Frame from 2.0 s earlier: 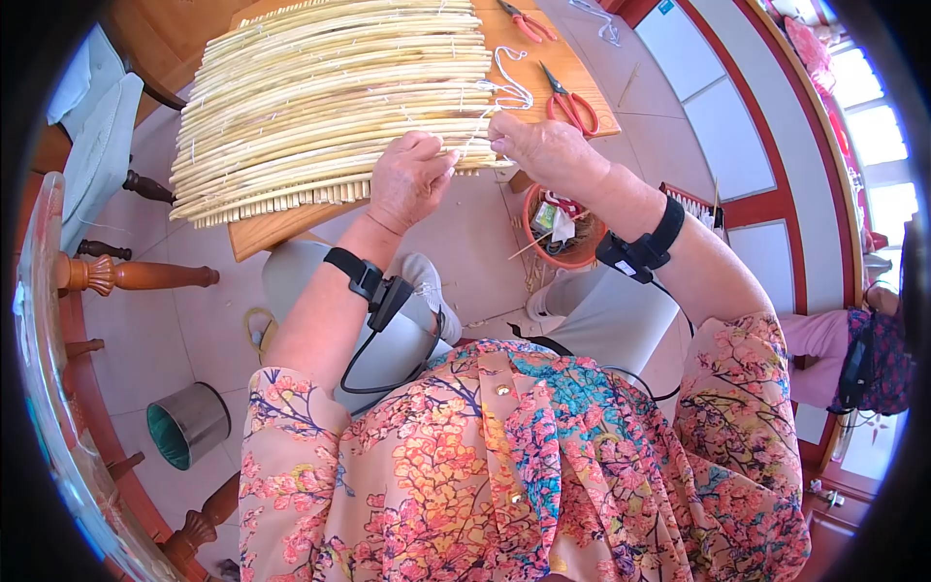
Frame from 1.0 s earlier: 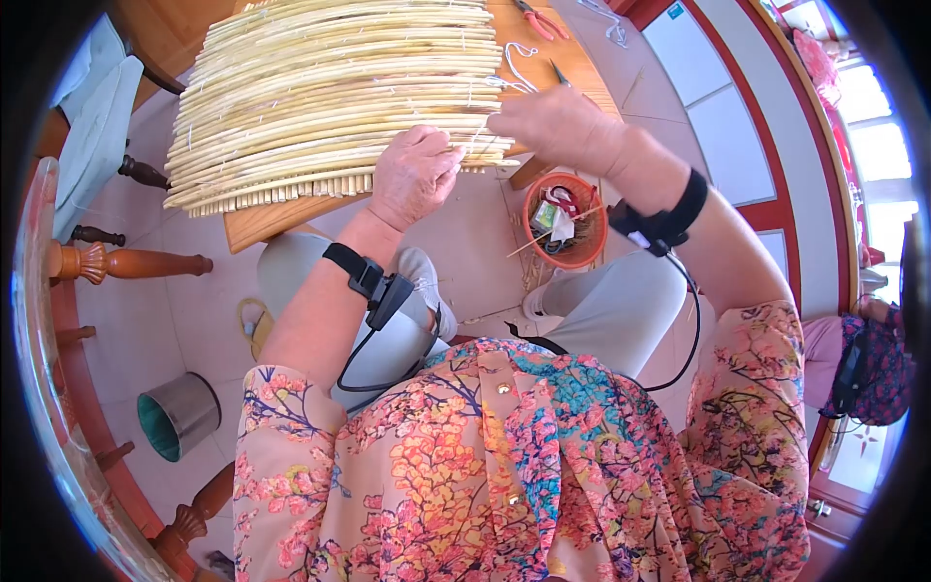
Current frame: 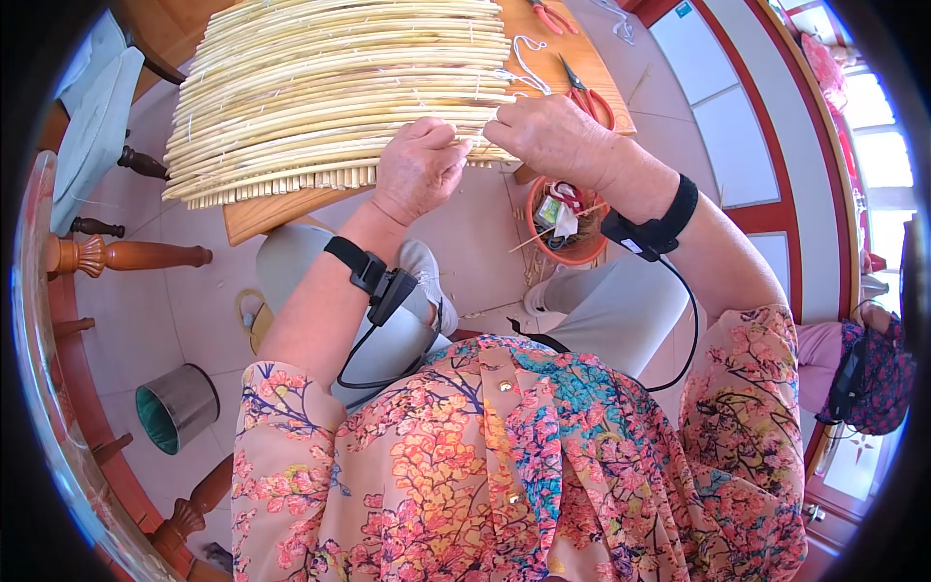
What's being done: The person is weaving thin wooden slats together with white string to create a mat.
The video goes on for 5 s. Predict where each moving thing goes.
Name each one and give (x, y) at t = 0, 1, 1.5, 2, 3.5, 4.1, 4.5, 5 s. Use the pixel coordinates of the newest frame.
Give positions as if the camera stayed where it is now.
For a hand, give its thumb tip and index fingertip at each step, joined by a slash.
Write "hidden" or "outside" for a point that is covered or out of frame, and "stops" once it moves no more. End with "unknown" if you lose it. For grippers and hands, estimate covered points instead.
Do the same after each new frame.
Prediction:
woven wooden slat mat: (337, 90) (338, 93) (333, 97) (330, 102) (329, 111) stops
right hand: (514, 144)/(504, 133) (523, 156)/(518, 140) (519, 157)/(519, 144) (513, 156)/(512, 145) (507, 149)/(509, 135) (510, 174)/(508, 137) stops

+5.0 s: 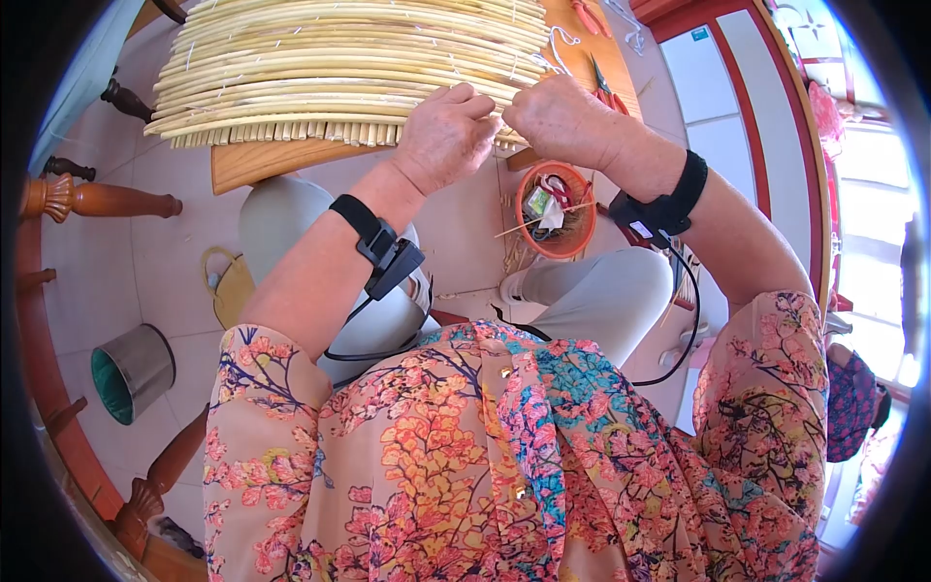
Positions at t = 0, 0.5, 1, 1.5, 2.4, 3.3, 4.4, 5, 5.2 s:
white string: (556, 54) (555, 53) (556, 51) (560, 47) (556, 73) (559, 73) (570, 92) (516, 103) (499, 106)
woven wooden slat mat: (349, 58) (346, 59) (345, 57) (351, 57) (348, 55) (348, 57) (429, 23) (436, 18) (439, 23)
right hand: (525, 154)/(533, 122) (535, 127)/(532, 120) (534, 127)/(531, 119) (541, 115)/(529, 101) (510, 133)/(505, 117) (505, 136)/(507, 116) (481, 154)/(490, 136) (470, 201)/(475, 194) (487, 226)/(489, 226)

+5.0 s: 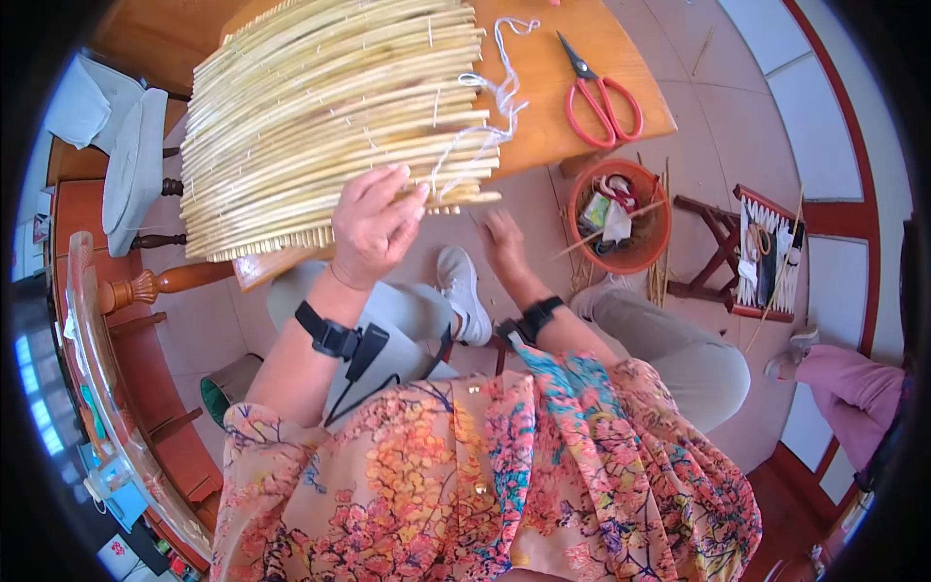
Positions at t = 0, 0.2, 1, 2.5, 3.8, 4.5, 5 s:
white string: (498, 113) (491, 116) (487, 107) (394, 127) (388, 133) (399, 126) (377, 134)
woven wooden slat mat: (327, 119) (333, 121) (305, 113) (310, 111) (301, 120) (284, 130) (272, 132)
left hand: (412, 206)/(427, 181) (413, 206)/(426, 183) (419, 190)/(426, 171) (427, 183)/(430, 173) (424, 183)/(423, 169) (420, 184)/(420, 174) (409, 179)/(410, 168)
right hand: (478, 225)/(479, 219) (509, 239)/(511, 239) (671, 155)/(667, 163) (410, 171)/(399, 136) (497, 168)/(495, 154) (558, 162)/(548, 152) (439, 207)/(433, 202)

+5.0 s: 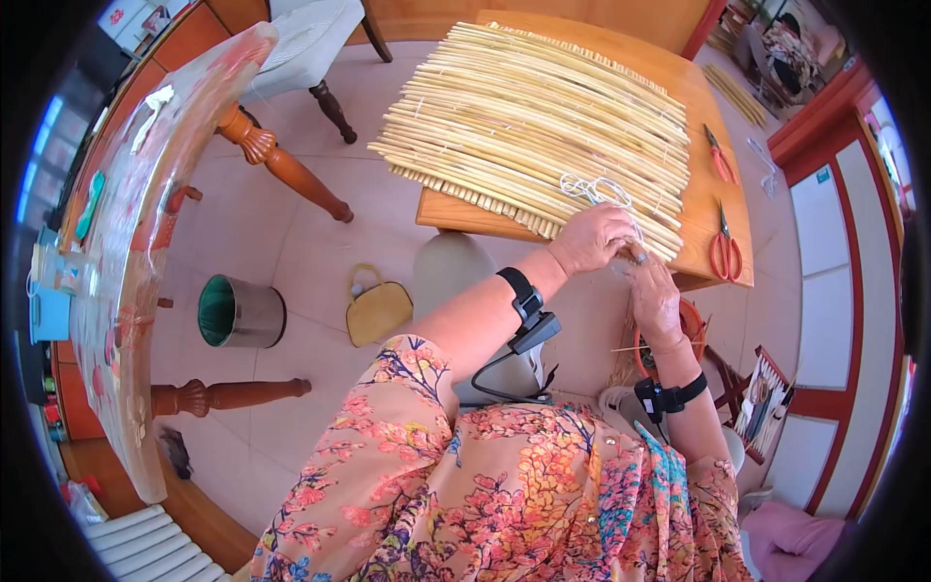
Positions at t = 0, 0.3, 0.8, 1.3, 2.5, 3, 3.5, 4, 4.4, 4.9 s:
woven wooden slat mat: (544, 131) (534, 131) (526, 129) (505, 125) (561, 140) (564, 139) (513, 122) stops
left hand: (623, 241)/(630, 234) (608, 217)/(626, 206) (383, 165)/(366, 166) (401, 159)/(404, 151) (396, 155)/(399, 154) (398, 157)/(400, 155) (391, 161)/(395, 157) (398, 160)/(401, 154) stops
right hand: (633, 272)/(632, 266) (607, 275)/(609, 273) (610, 273)/(610, 271) (608, 271)/(607, 269) (645, 277)/(647, 274) (631, 285)/(633, 277) (631, 281)/(626, 264) stops

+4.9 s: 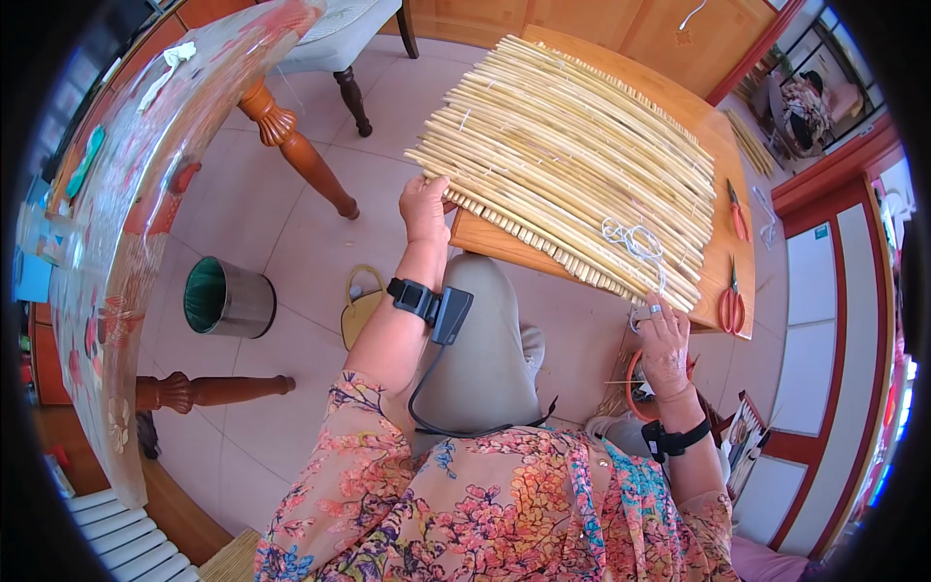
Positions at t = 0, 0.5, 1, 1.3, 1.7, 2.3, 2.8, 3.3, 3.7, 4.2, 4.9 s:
right hand: (647, 327)/(646, 317) (645, 325)/(644, 315) (661, 326)/(662, 317) (664, 333)/(667, 327) (649, 335)/(652, 324) (631, 326)/(635, 316) (639, 312)/(638, 306) (635, 315)/(636, 308) (633, 316)/(633, 309) (637, 317)/(634, 307) (628, 278)/(630, 269)

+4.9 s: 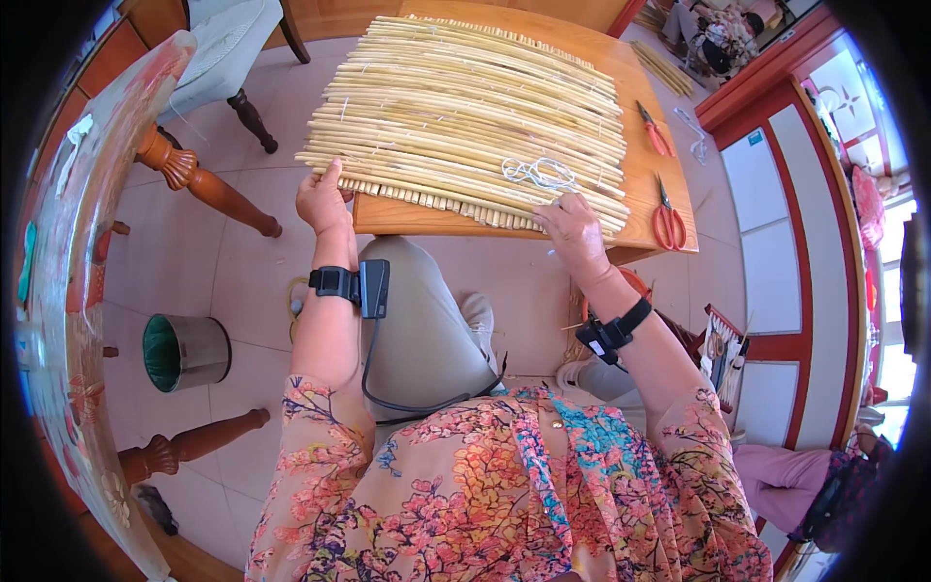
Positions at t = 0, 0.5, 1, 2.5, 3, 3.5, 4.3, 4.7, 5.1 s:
white string: (543, 175) (542, 175) (542, 174) (548, 177) (554, 184) (533, 183) (487, 196) stops
left hand: (333, 153)/(333, 163) (332, 156)/(333, 163) (439, 164)/(420, 129) (520, 177)/(521, 140) stops
right hand: (542, 218)/(541, 209) (536, 213)/(538, 211) (534, 213)/(534, 205) (538, 214)/(541, 209) (671, 270)/(665, 273) (591, 305)/(591, 305) (545, 278)/(549, 276) (551, 282)/(553, 281) (559, 277)/(560, 277)

